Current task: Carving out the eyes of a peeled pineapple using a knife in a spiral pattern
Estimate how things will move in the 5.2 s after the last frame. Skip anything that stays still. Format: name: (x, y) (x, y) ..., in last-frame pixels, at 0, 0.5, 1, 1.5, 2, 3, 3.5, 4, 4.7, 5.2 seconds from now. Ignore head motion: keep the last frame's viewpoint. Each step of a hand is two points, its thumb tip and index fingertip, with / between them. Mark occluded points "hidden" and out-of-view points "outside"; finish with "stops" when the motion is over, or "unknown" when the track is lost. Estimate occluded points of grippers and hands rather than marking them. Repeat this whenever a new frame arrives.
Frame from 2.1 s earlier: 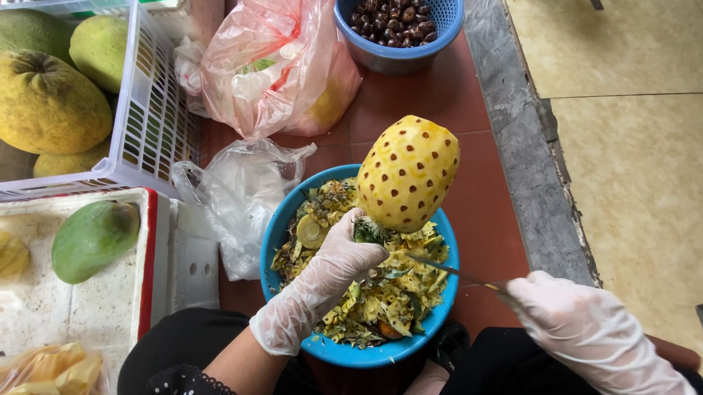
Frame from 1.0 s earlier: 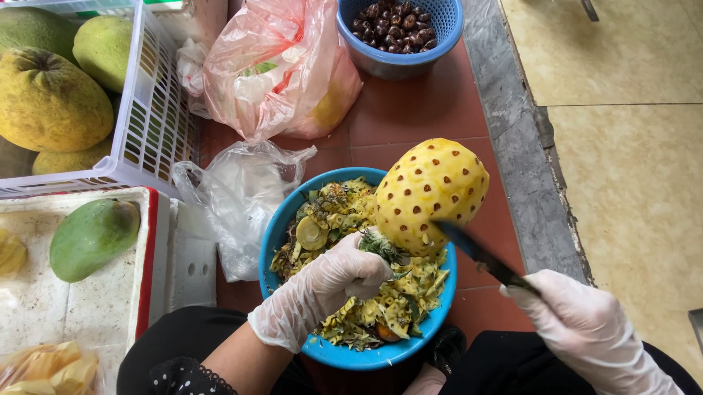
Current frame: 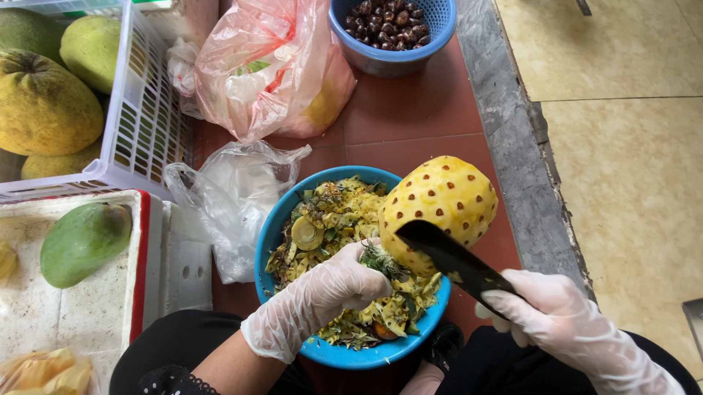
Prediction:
peeled pineapple: (438, 211) (427, 202) (433, 202) (411, 193) (422, 193) (417, 219) (396, 196) (411, 207) (414, 216) (403, 199)
dark knife with wooden handle: (476, 278) (451, 252) (436, 249) (396, 250) (526, 221) (461, 220) (446, 265) (428, 259) (397, 247) (436, 265)
left hand: (386, 290)/(387, 273) (378, 292)/(369, 280) (385, 290)/(366, 290) (387, 283)/(369, 278) (386, 289)/(387, 290) (392, 274)/(388, 241) (368, 259)/(366, 224) (370, 267)/(370, 239) (375, 273)/(379, 240) (374, 269)/(379, 235)
right hand: (488, 293)/(485, 319) (470, 273)/(469, 290) (450, 276)/(462, 278) (425, 262)/(428, 262) (520, 223)/(490, 230) (470, 199)/(464, 212) (453, 280)/(440, 304) (433, 275)/(433, 303) (415, 272)/(427, 277) (444, 289)/(440, 295)

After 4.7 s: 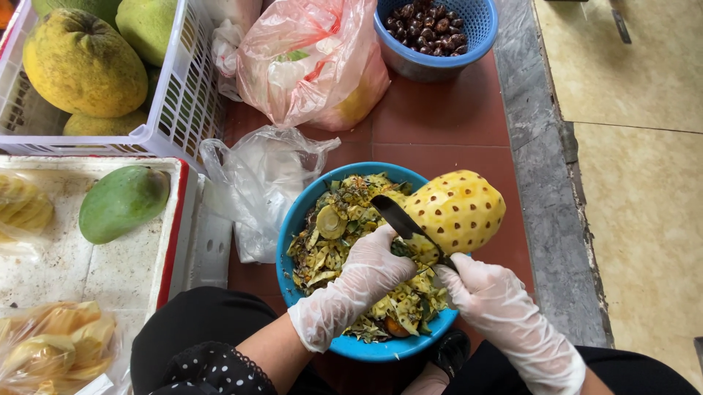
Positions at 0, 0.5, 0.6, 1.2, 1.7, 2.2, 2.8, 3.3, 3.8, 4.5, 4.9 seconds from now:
peeled pineapple: (453, 215) (445, 198) (445, 195) (452, 205) (454, 208) (446, 198) (467, 217) (455, 206) (452, 199) (419, 139) (447, 136)
dark knife with wooden handle: (428, 245) (467, 266) (482, 268) (466, 259) (432, 243) (481, 262) (448, 256) (474, 263) (445, 268) (454, 291) (515, 333)
left hand: (409, 266)/(413, 235) (410, 261)/(414, 231) (410, 258)/(416, 230) (415, 269)/(422, 246) (419, 270)/(429, 245) (416, 258)/(412, 249) (430, 275)/(418, 267) (420, 270)/(412, 261) (419, 267)/(421, 237) (414, 215)/(403, 191) (441, 216)/(428, 196)
right hand: (445, 271)/(455, 278) (475, 290)/(467, 296) (488, 285)/(473, 303) (471, 276)/(467, 295) (443, 267)/(458, 275) (482, 277)/(468, 298) (460, 275)/(461, 277) (474, 276)/(467, 298) (455, 286)/(456, 298) (466, 320)/(456, 281) (535, 357)/(510, 315)

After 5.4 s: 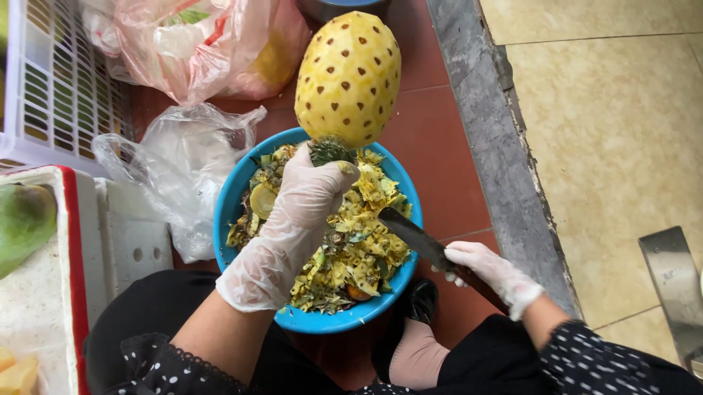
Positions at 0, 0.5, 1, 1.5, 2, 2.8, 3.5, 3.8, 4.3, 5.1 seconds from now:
peeled pineapple: (348, 81) (352, 85) (389, 107) (437, 193) (460, 188) (339, 135) (303, 133) (302, 134) (301, 129) (315, 112)
dark knife with wooden handle: (437, 255) (476, 261) (546, 173) (488, 119) (531, 128) (454, 145) (338, 222) (335, 218) (330, 210) (352, 182)
left hand: (358, 174)/(343, 157) (360, 181)/(344, 164) (366, 207)/(363, 169) (363, 234)/(372, 204) (285, 252)/(288, 216) (340, 223)/(310, 138) (315, 201)/(287, 150) (313, 199)/(286, 148) (315, 192)/(283, 139) (311, 185)/(282, 113)
right hand: (443, 249)/(436, 259) (478, 255)/(480, 266) (542, 197)/(529, 174) (454, 158)/(425, 167) (477, 161)/(428, 171) (450, 166)/(407, 148) (335, 253)/(347, 236) (337, 252)/(349, 226) (329, 240)/(341, 228) (356, 208)/(329, 242)

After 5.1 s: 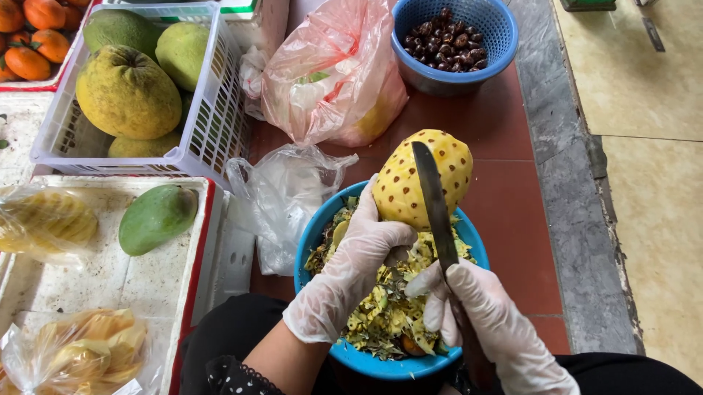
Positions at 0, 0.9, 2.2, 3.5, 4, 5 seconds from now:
peeled pineapple: (423, 179) (423, 181) (419, 192) (414, 186) (425, 196) (421, 192)
dark knife with wooden handle: (445, 244) (437, 240) (432, 261) (452, 253) (445, 262) (434, 271)
left hand: (410, 239)/(392, 173) (408, 239)/(380, 171) (409, 236)/(408, 224) (410, 238)/(399, 207) (412, 245)/(411, 225) (413, 250)/(394, 192)
right hand: (448, 268)/(411, 291) (445, 251)/(407, 287) (432, 286)/(432, 295) (457, 279)/(419, 302) (462, 278)/(416, 313) (438, 284)/(419, 309)

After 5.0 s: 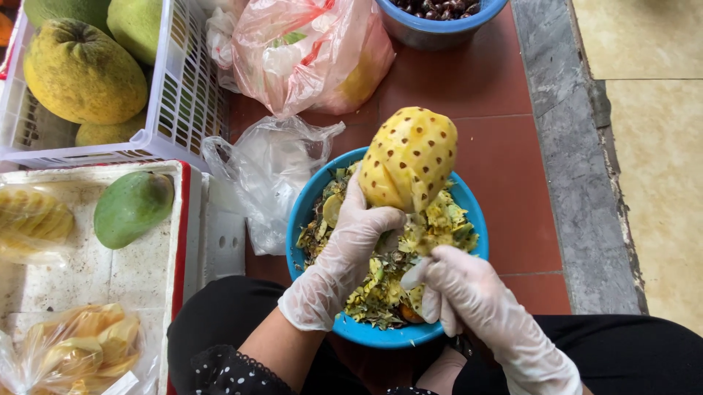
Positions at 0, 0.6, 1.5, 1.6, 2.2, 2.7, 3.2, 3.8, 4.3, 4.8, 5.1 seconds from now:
peeled pineapple: (409, 159) (402, 162) (410, 174) (412, 175) (426, 179) (438, 186) (429, 183) (431, 185) (436, 187) (439, 192) (439, 194)
dark knife with wooden handle: (426, 244) (432, 227) (430, 239) (431, 239) (434, 236) (433, 228) (460, 236) (459, 236) (459, 232) (456, 227) (457, 224)
left hand: (403, 223)/(380, 161) (399, 219)/(380, 171) (392, 230)/(356, 157) (395, 231)/(358, 156) (399, 237)/(366, 153) (416, 234)/(381, 157) (399, 242)/(378, 158) (397, 242)/(378, 157) (402, 243)/(379, 156) (403, 246)/(381, 159) (398, 246)/(387, 159)
right hand: (431, 258)/(413, 285) (437, 251)/(416, 274) (431, 265)/(430, 274) (433, 268)/(432, 276) (434, 267)/(433, 275) (436, 256)/(433, 261) (478, 256)/(426, 292) (474, 254)/(425, 293) (473, 249)/(425, 289) (466, 235)/(418, 275) (467, 228)/(422, 272)

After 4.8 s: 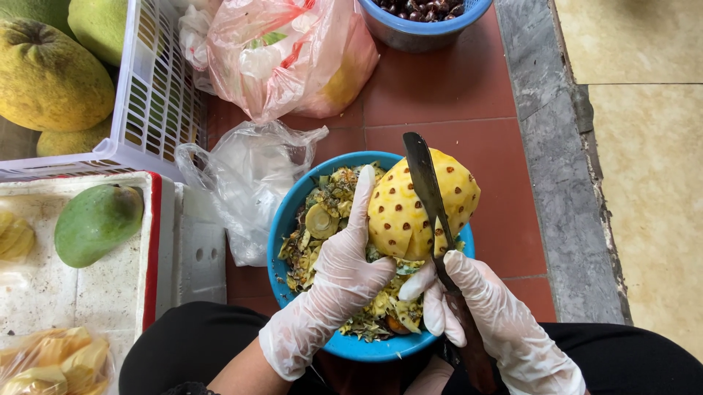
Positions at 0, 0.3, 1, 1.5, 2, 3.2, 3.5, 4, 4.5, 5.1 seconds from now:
peeled pineapple: (423, 204) (424, 206) (402, 183) (404, 184) (412, 188) (412, 189) (417, 194) (424, 198) (410, 187) (387, 181)
dark knife with wooden handle: (442, 241) (442, 237) (418, 262) (418, 261) (413, 246) (433, 242) (431, 239) (434, 234) (402, 243) (397, 268)
left hand: (386, 261)/(363, 169) (381, 261)/(368, 170) (374, 245)/(333, 159) (374, 246)/(339, 162) (377, 251)/(347, 170) (378, 246)/(349, 162) (379, 252)/(354, 164) (384, 252)/(365, 174) (379, 235)/(354, 164) (384, 235)/(328, 172)
right hand: (452, 251)/(403, 291) (453, 243)/(406, 286) (420, 294)/(423, 300) (416, 292)/(427, 302) (409, 274)/(414, 287) (447, 260)/(398, 298) (443, 252)/(396, 291) (444, 238)/(400, 281) (396, 272)/(401, 289) (397, 295)/(404, 309)

